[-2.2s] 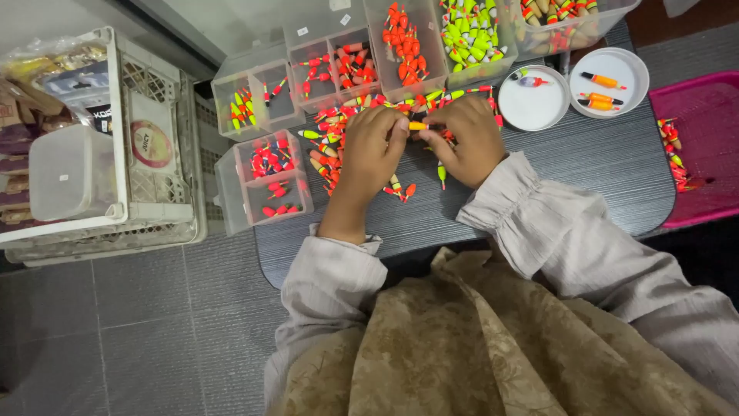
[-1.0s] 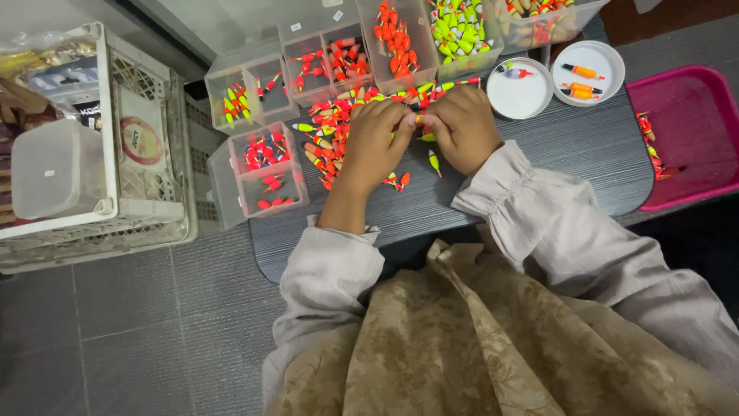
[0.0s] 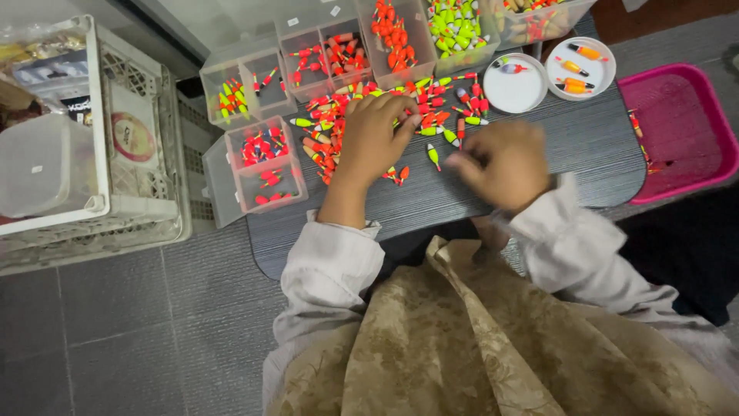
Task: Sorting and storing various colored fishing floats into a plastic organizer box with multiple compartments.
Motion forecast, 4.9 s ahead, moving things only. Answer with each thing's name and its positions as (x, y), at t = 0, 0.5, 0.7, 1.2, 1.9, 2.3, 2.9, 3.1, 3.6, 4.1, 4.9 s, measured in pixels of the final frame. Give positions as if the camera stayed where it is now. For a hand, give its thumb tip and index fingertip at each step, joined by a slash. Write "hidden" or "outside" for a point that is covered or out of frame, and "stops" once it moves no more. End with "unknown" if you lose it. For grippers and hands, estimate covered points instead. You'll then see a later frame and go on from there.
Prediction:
neon yellow and white float: (433, 155) (424, 143) (423, 144) (414, 113) (423, 107) (421, 105) (422, 104) (421, 104) hidden hidden hidden
neon yellow and white float: (430, 132) (430, 132) (430, 132) (430, 132) (430, 132) (430, 132) (430, 132) (430, 132) (430, 132) (425, 114) (424, 105)
left hand: (418, 121)/(415, 112) (420, 155)/(424, 138) (419, 153)/(420, 141) (422, 116)/(418, 106) (425, 113)/(421, 99) (425, 109)/(422, 89) (421, 109)/(419, 95) (420, 108)/(419, 97) (416, 141)/(412, 133) (410, 123)/(406, 118) (416, 103)/(410, 109)
right hand: (449, 156)/(466, 150) (430, 160)/(438, 149) (433, 153)/(439, 147) (428, 114)/(423, 113) (433, 102)/(432, 118) (434, 101)/(428, 110) (434, 101)/(428, 108) (434, 102)/(426, 107) (452, 78)/(453, 62) (426, 121)/(426, 104) (430, 106)/(434, 115)

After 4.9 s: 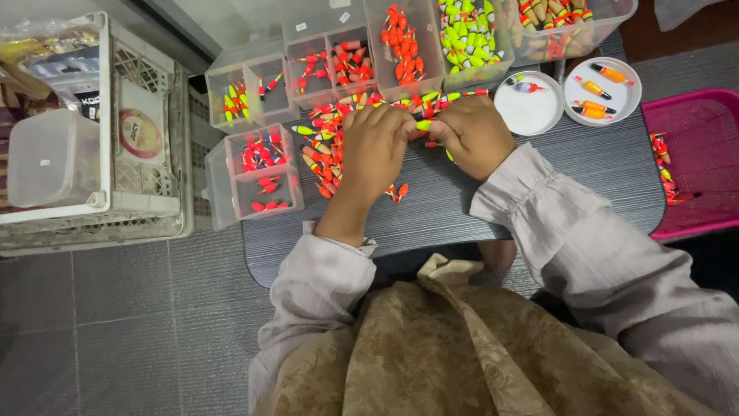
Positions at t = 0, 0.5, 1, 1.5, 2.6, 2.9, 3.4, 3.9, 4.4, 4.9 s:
neon yellow and white float: (424, 125) (424, 120) (423, 123) (438, 91) hidden hidden hidden hidden hidden hidden
neon yellow and white float: (449, 155) (449, 155) (449, 155) (449, 155) (433, 127) stops
left hand: (415, 123)/(409, 128) (411, 120)/(406, 124) (412, 119)/(407, 125) (402, 113)/(400, 86) (420, 133)/(419, 132) stops
right hand: (430, 126)/(436, 133) (427, 130)/(429, 110) (429, 124)/(429, 119) (446, 98)/(444, 86) (428, 133)/(432, 116) (432, 129)/(435, 119) (431, 134)/(436, 117) (433, 135)/(433, 114) (433, 131)/(433, 118) (435, 140)/(436, 115)

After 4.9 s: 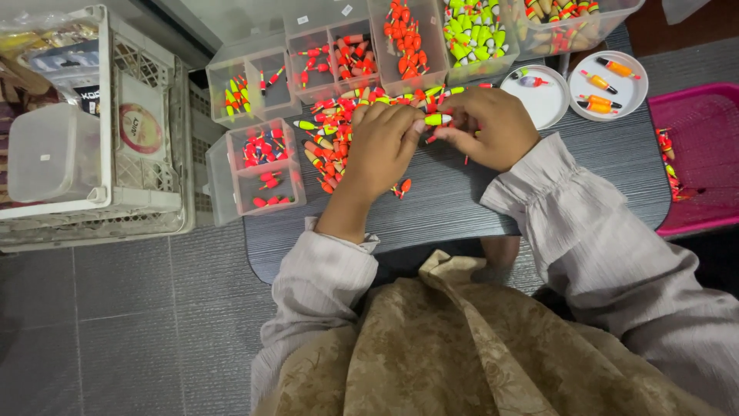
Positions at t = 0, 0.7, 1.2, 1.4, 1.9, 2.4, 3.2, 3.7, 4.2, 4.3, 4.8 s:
small red float: hidden hidden hidden hidden (451, 114) (430, 121) stops
neon yellow and white float: hidden (484, 137) (482, 135) (455, 139) (461, 142) hidden hidden hidden hidden hidden hidden
left hand: (421, 122)/(423, 124) (411, 115)/(412, 97) (410, 115)/(416, 104) (412, 116)/(418, 106) (417, 123)/(421, 112) (423, 129)/(422, 124) stops
right hand: (439, 135)/(440, 110) (479, 70)/(482, 65) (486, 141)/(490, 126) (462, 139)/(468, 130) (460, 124)/(464, 103) (433, 128)/(434, 118) (431, 133)/(431, 116) (434, 129)/(436, 120) (434, 130)/(434, 118) (437, 125)/(439, 121) (433, 131)/(436, 116)

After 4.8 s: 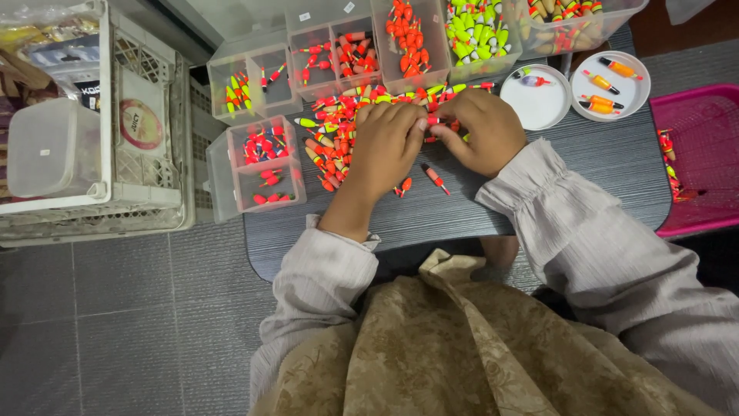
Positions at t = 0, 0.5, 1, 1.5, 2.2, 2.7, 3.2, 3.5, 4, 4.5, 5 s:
red float with dark tip: (435, 178) (435, 178) (435, 178) (428, 154) (436, 119) stops
left hand: (425, 121)/(425, 119) (427, 122)/(427, 121) (317, 91)/(331, 93) (407, 106)/(404, 89) (427, 119)/(424, 109) (425, 117)/(422, 110) (427, 124)/(424, 110) (427, 120)/(424, 110) (429, 126)/(430, 107) (428, 125)/(429, 109) (425, 122)/(427, 103)
right hand: (434, 129)/(437, 114) (436, 125)/(438, 118) (425, 144)/(450, 146) (424, 154)/(435, 148) (443, 125)/(443, 122) (443, 124)/(446, 124) (444, 121)/(443, 120) stops

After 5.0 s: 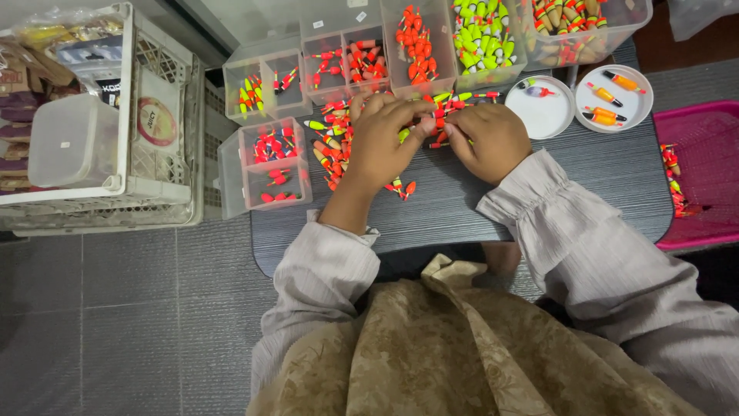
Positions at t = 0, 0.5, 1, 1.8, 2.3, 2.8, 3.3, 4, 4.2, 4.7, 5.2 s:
left hand: (431, 127)/(433, 109) (425, 125)/(428, 113) (375, 92)/(371, 72) (424, 120)/(423, 113) (430, 125)/(430, 111) (428, 124)/(425, 114) (427, 119)/(426, 109) (428, 120)/(426, 114) (411, 115)/(412, 103) (378, 88)/(369, 71) (405, 135)/(415, 129)
right hand: (447, 127)/(446, 123) (448, 124)/(444, 118) (430, 141)/(435, 129) (441, 125)/(443, 120) (442, 124)/(443, 118) (442, 126)/(444, 120) (443, 124)/(445, 118) (442, 125)/(443, 118) (441, 121)/(443, 110) (423, 121)/(422, 113) (476, 101)/(478, 95)

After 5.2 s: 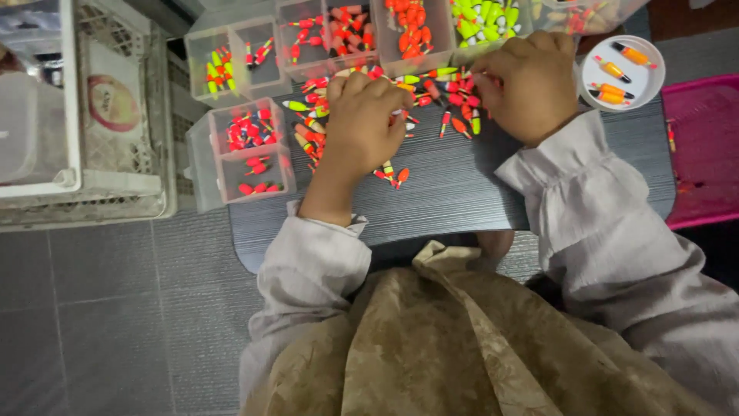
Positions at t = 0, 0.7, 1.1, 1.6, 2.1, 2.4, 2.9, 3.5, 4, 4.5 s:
neon yellow and white float: (476, 122) (476, 122) (476, 122) (476, 122) (433, 147) (440, 129) stops
lavender and red float: hidden hidden (467, 83) (421, 100) (407, 81) (435, 109) (435, 113) stops
left hand: (397, 119)/(408, 113) (413, 112)/(414, 101) (414, 111)/(418, 102) (421, 104)/(420, 101) (405, 87)/(411, 74) (433, 112)/(436, 99) (447, 122)/(441, 105) (444, 117)/(441, 105) stops
right hand: (476, 80)/(477, 72) (471, 100)/(483, 94) (469, 93)/(481, 91) (435, 100)/(438, 98) (427, 163)/(424, 144) (445, 118)/(446, 103) (450, 120)/(454, 122) stops

